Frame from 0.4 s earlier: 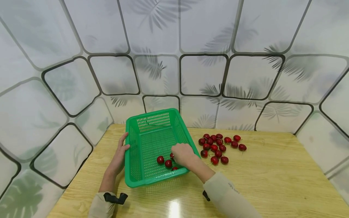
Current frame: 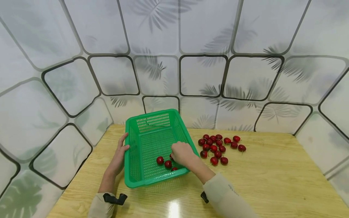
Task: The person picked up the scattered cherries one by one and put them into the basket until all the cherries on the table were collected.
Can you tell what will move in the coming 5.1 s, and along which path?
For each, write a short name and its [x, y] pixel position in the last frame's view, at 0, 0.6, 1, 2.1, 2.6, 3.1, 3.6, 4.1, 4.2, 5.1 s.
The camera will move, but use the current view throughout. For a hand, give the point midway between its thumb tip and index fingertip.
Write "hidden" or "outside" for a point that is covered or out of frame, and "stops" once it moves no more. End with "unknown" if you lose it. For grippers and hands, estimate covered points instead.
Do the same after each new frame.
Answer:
bright red cherry: [214, 161] [214, 161] [214, 161] [214, 161] [214, 160] [215, 159] [212, 158] [212, 158] [212, 158] [208, 152]
right hand: [175, 154] [176, 140] [199, 140] [214, 164] [216, 165] [221, 166] [223, 164] [212, 166] [213, 166] [218, 159]

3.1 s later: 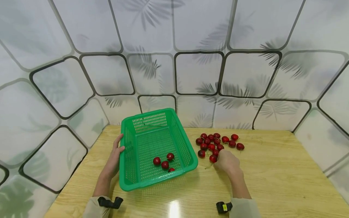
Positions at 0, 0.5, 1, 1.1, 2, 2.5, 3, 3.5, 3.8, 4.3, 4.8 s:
bright red cherry: [213, 159] [210, 158] [210, 158] [210, 158] [206, 152] [196, 137] [164, 139] [152, 152] [151, 155] [152, 166] [153, 165]
right hand: [219, 165] [221, 164] [210, 166] [211, 166] [216, 158] [203, 145] [174, 145] [162, 153] [160, 154] [160, 162] [161, 164]

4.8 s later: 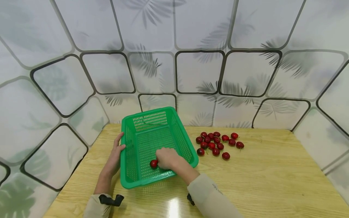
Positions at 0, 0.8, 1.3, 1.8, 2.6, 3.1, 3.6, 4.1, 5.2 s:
right hand: [161, 162] [161, 160] [168, 142] [207, 138] [231, 139] [228, 145] [222, 153] [223, 155] [225, 146]

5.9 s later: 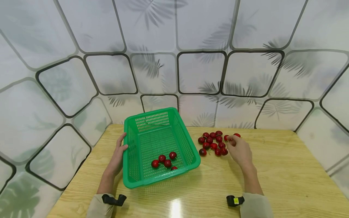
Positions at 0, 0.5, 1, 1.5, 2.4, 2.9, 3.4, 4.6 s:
red cherry: [224, 151] [218, 144] [207, 139] [175, 141] [155, 168] [155, 173] stops
right hand: [227, 141] [223, 136] [207, 133] [181, 137] [155, 163] [160, 165] [162, 168] [158, 153]

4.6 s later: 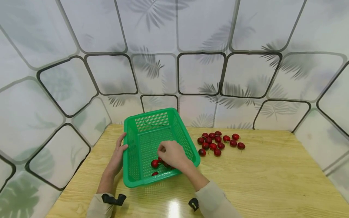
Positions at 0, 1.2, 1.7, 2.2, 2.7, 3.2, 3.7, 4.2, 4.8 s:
dark red cherry: [241, 146] [241, 146] [241, 146] [241, 146] [241, 146] [242, 141] [221, 128] [177, 134] [153, 150]
right hand: [158, 153] [236, 142] [248, 139] [246, 146] [246, 153] [245, 146] [225, 133] [182, 137] [162, 150]

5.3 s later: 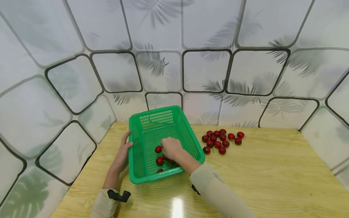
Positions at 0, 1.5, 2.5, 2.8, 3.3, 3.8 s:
dark red cherry: [158, 150] [164, 146] stops
right hand: [165, 150] [171, 135] [224, 140] [226, 140] [227, 141] [235, 140]

